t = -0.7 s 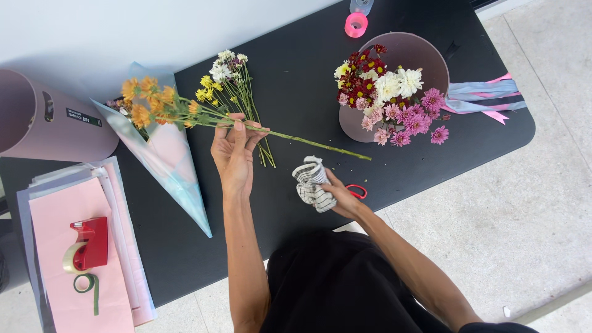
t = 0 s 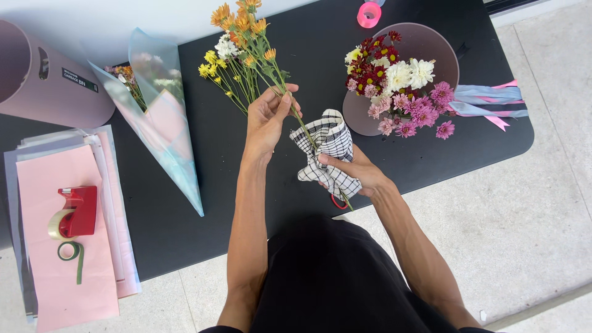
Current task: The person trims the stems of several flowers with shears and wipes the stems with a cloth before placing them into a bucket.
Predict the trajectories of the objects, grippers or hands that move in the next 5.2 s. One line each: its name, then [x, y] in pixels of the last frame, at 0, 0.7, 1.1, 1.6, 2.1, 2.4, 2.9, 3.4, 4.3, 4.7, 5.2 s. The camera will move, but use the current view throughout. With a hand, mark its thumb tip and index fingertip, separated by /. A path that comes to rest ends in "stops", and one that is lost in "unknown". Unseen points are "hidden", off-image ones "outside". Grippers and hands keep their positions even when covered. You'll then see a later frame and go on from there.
orange chrysanthemum stem: [276, 81] [199, 101] [212, 116] [228, 125] [227, 126] [220, 128] [216, 127] [218, 126] [239, 99] [253, 107] [260, 112]
black and white checked cloth: [327, 154] [298, 192] [287, 201] stops
red-handled shears: [337, 201] [337, 201] [330, 186] [335, 184] [328, 189] [340, 177] [345, 173] [349, 170] [359, 174] [363, 186] [363, 189]
left hand: [290, 95]/[297, 89] [210, 103]/[215, 94] [230, 118]/[234, 112] [241, 127]/[246, 121] [240, 128]/[243, 121] [233, 128]/[236, 121] [230, 127]/[233, 121] [231, 128]/[236, 122] [255, 104]/[258, 97] [268, 113]/[271, 107] [272, 117]/[276, 113]
right hand: [320, 156]/[314, 152] [298, 207]/[302, 181] [333, 191]/[338, 179] [342, 200]/[347, 185] [333, 204]/[334, 193] [328, 200]/[327, 190] [340, 178]/[330, 189] [344, 172]/[336, 186] [351, 172]/[342, 193] [353, 184]/[346, 208] [354, 188]/[354, 210]

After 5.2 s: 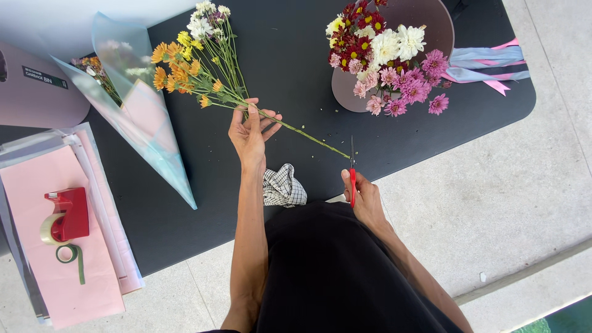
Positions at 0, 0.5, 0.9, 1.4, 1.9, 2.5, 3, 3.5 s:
orange chrysanthemum stem: [237, 100] [239, 99] [237, 103] [241, 100] [222, 104] [223, 95] [184, 93] [232, 79]
black and white checked cloth: [283, 187] [283, 187] [283, 187] [283, 187] [277, 188] [268, 146] [303, 172] [287, 188]
red-handled shears: [352, 175] [346, 163] [343, 158] stops
left hand: [251, 105]/[256, 100] [251, 111]/[257, 106] [248, 116]/[255, 111] [253, 117]/[257, 112] [241, 122]/[241, 113] [247, 115]/[241, 104] [205, 102]/[201, 90] [250, 100]/[243, 87]
right hand: [345, 172]/[347, 194] [346, 174]/[358, 170] [345, 168]/[356, 163] [275, 166]/[271, 154] [278, 172]/[272, 157] [261, 130]/[258, 131] [298, 172]/[298, 170] [277, 131]/[280, 129]

